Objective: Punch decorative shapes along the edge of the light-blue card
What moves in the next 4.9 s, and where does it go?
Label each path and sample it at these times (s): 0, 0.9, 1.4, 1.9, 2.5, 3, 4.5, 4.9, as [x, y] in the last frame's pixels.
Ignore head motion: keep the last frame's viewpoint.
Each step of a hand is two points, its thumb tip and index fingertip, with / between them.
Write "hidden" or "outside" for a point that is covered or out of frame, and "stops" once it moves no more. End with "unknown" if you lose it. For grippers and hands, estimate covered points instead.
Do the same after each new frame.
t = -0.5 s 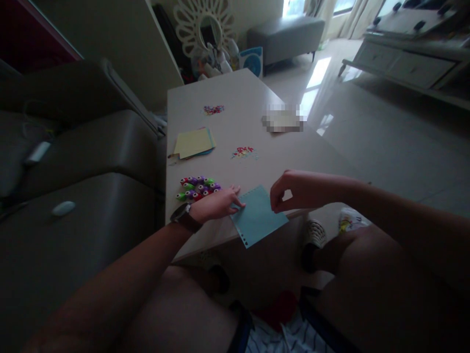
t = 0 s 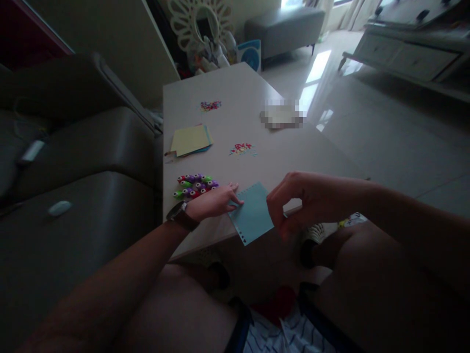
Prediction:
purple craft punch: hidden hidden hidden hidden hidden [318, 180] [314, 182] [291, 181]
left hand: [235, 208]/[244, 205] [236, 208]/[244, 204] [236, 208]/[244, 205] [236, 208]/[242, 206] [236, 208]/[244, 205] [236, 208]/[244, 204] [244, 205]/[244, 188] [243, 208]/[243, 186]
right hand: [278, 241]/[284, 238] [278, 237]/[274, 241] [281, 242]/[276, 235] [283, 237]/[268, 233] [287, 241]/[267, 235] [292, 263]/[289, 255] [314, 185]/[306, 181] [291, 185]/[289, 181]

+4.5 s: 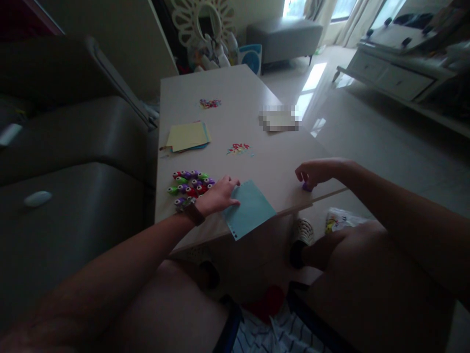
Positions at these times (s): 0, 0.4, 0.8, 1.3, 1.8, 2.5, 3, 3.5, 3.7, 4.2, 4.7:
purple craft punch: [307, 185] [286, 183] [279, 183] [274, 185] [267, 188] [266, 189] [266, 189] [265, 194] [265, 194] [265, 196] [261, 196]
left hand: [239, 204]/[240, 188] [238, 207]/[239, 185] [237, 206]/[239, 194] [235, 197]/[243, 184] [235, 197]/[244, 183] [235, 197]/[244, 183] [236, 197]/[244, 182] [236, 197]/[243, 181] [241, 202]/[248, 190] [244, 215]/[255, 205] [244, 216]/[255, 202]
right hand: [308, 188]/[300, 184] [286, 187]/[285, 183] [280, 189]/[280, 185] [275, 190]/[274, 187] [270, 194]/[268, 191] [268, 195]/[268, 191] [268, 195]/[268, 191] [267, 199]/[266, 197] [266, 200]/[264, 197] [265, 199]/[265, 198] [261, 198]/[261, 197]

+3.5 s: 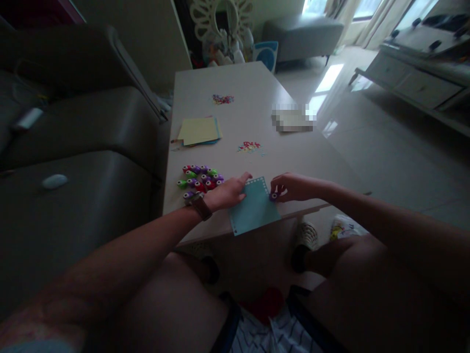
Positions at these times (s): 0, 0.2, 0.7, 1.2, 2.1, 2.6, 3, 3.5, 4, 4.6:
purple craft punch: [275, 195] [275, 195] [275, 197] [271, 196] [271, 195] [279, 186] [285, 180] [285, 183] [285, 182] [281, 181]
left hand: [244, 195]/[253, 180] [249, 201]/[257, 190] [251, 215]/[264, 205] [251, 215]/[264, 202] [250, 213]/[271, 201] [251, 215]/[264, 207] [251, 214]/[263, 208] [250, 213]/[263, 208] [250, 213]/[264, 208] [258, 203]/[264, 189]
right hand: [277, 200]/[275, 198] [275, 201]/[273, 198] [274, 200]/[273, 198] [270, 198]/[270, 197] [271, 199]/[271, 195] [276, 188]/[277, 184] [284, 185]/[282, 183] [282, 187]/[272, 179] [285, 187]/[276, 179] [281, 186]/[270, 178]

